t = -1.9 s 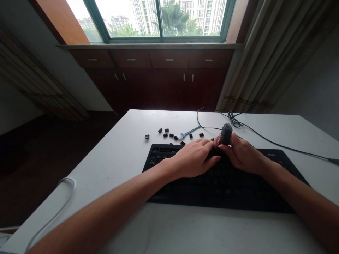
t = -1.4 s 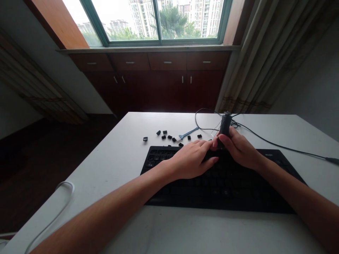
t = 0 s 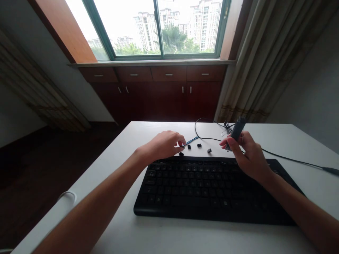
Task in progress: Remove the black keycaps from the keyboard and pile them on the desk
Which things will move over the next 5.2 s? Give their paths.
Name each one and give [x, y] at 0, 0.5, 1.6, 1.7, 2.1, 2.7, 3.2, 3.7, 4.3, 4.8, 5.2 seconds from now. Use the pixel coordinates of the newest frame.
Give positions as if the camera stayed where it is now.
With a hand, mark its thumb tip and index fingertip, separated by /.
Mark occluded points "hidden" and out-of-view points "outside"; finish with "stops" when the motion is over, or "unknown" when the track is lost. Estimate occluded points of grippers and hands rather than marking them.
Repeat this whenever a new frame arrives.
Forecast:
dark grey keycap puller: [236, 133] [229, 137] [224, 152] [224, 149] [228, 147] [226, 147] [230, 139] [243, 149] [232, 156] [230, 158] [235, 145]
black keycap: [177, 146] [170, 155] [170, 155] [170, 155] [170, 155] [170, 155] [170, 155] [170, 155] [170, 155] [170, 155] hidden
black keycap: hidden hidden hidden hidden hidden hidden hidden hidden [214, 158] [208, 160] [174, 144]
left hand: [183, 148]/[185, 146] [214, 173]/[213, 161] [216, 172]/[218, 165] [216, 171]/[218, 165] [216, 171]/[219, 164] [216, 171]/[219, 165] [215, 171]/[219, 164] [216, 171]/[219, 164] [218, 164]/[216, 153] [209, 164]/[212, 159] [177, 147]/[180, 146]
right hand: [228, 141]/[229, 140] [225, 146]/[223, 144] [223, 164]/[220, 159] [223, 162]/[220, 158] [224, 160]/[221, 153] [221, 161]/[220, 155] [225, 145]/[223, 146] [234, 162]/[233, 155] [218, 161]/[226, 159] [215, 162]/[223, 160] [225, 147]/[228, 144]

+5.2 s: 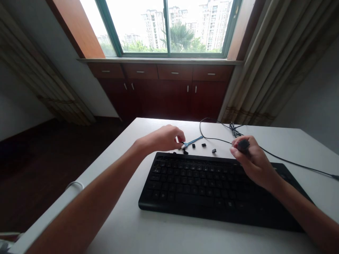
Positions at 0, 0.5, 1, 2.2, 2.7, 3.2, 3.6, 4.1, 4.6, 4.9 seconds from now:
dark grey keycap puller: [243, 146] [247, 141] [259, 136] [243, 147] [241, 152] [236, 149] [247, 144] [246, 141] [260, 141] [260, 142]
black keycap: [179, 142] [179, 151] stops
left hand: [182, 145]/[185, 144] [190, 142]/[187, 145] [187, 142]/[186, 143] [225, 179]/[229, 170] [225, 179]/[229, 170] [225, 179]/[229, 170] [225, 179]/[229, 170] [223, 167]/[225, 158] [222, 163]/[223, 153] [222, 163]/[222, 154]
right hand: [232, 148]/[235, 145] [235, 144]/[236, 140] [249, 132]/[244, 134] [239, 159]/[235, 154] [238, 164]/[234, 160] [230, 163]/[229, 161] [238, 154]/[235, 154] [242, 149]/[238, 145] [245, 141]/[251, 152] [245, 148]/[246, 147]

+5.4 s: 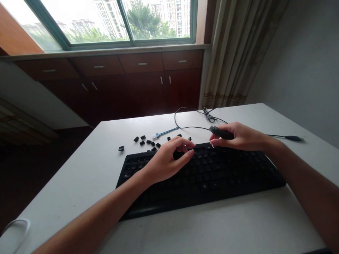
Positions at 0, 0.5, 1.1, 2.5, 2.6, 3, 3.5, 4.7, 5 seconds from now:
dark grey keycap puller: [222, 133] [223, 135] [221, 135] [221, 135] [219, 137] [229, 134] [240, 117] [220, 131] [218, 131]
left hand: [193, 153]/[195, 148] [193, 153]/[195, 149] [194, 153]/[196, 149] [221, 148]/[214, 146] [220, 148]/[214, 148] [221, 149]/[218, 148] [222, 148]/[219, 141] [213, 146]/[211, 137] [202, 142]/[204, 137]
right hand: [214, 147]/[211, 143] [214, 146]/[213, 145] [213, 145]/[217, 145] [213, 142]/[220, 142] [214, 142]/[220, 141] [219, 135]/[225, 137] [229, 116]/[232, 121] [210, 138]/[211, 137] [208, 137]/[208, 137]

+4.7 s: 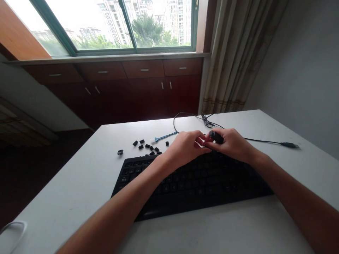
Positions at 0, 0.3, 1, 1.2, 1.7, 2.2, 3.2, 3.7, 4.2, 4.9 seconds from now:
dark grey keycap puller: [216, 138] [214, 137] [218, 137] [221, 138] [219, 143] [219, 139] [217, 129] [218, 136] [220, 139] [222, 137]
black keycap: [202, 143] [196, 142] [162, 144] stops
left hand: [209, 151]/[207, 143] [199, 148]/[201, 143] [165, 146]/[161, 145] [182, 147]/[176, 147] [201, 153]/[204, 151] [202, 155]/[205, 152] [208, 146]/[205, 145] [197, 155]/[199, 152] [198, 156]/[202, 150] [199, 156]/[204, 151]
right hand: [206, 144]/[208, 142] [204, 142]/[204, 143] [207, 139]/[208, 139] [210, 141]/[211, 142] [209, 150]/[209, 149] [208, 145]/[212, 147] [207, 138]/[207, 137] [211, 141]/[215, 145] [209, 149]/[213, 151] [212, 146]/[216, 148]

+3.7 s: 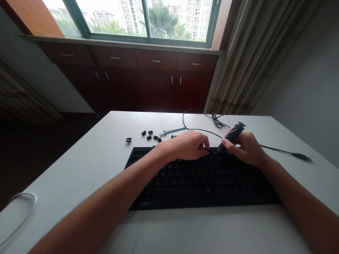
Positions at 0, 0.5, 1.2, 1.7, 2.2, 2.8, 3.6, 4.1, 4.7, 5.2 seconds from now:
dark grey keycap puller: [231, 136] [233, 140] [236, 139] [236, 140] [232, 140] [232, 137] [233, 137] [235, 140] [237, 141] [239, 146]
right hand: [223, 141]/[226, 146] [220, 148]/[224, 151] [224, 146]/[227, 148] [221, 147]/[225, 149] [219, 147]/[222, 148] [221, 144]/[223, 144] [223, 144]/[224, 144] [223, 146]/[228, 148] [228, 149]/[223, 144] [228, 156]/[224, 148]

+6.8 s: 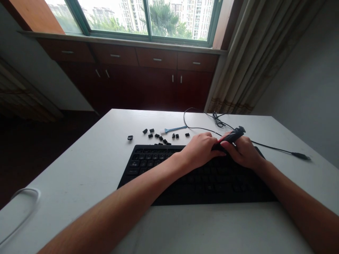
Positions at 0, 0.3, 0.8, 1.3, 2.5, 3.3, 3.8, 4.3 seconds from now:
dark grey keycap puller: [232, 137] [232, 136] [241, 131] [239, 131] [231, 139] [224, 143] [225, 141] [228, 136]
black keycap: [130, 138] [130, 138] [130, 138] hidden [130, 138] [141, 131] [149, 131] [149, 131]
left hand: [226, 155]/[215, 150] [228, 154]/[216, 149] [221, 155]/[214, 151] [179, 133]/[180, 133] [143, 139]/[144, 127] [144, 133]/[151, 128] [142, 131]/[148, 130] [144, 133]/[149, 131]
right hand: [222, 144]/[220, 142] [223, 144]/[220, 142] [232, 134]/[228, 135] [231, 133]/[227, 134] [222, 143]/[219, 135] [218, 148]/[215, 140] [219, 144]/[217, 135] [223, 140]/[223, 132]

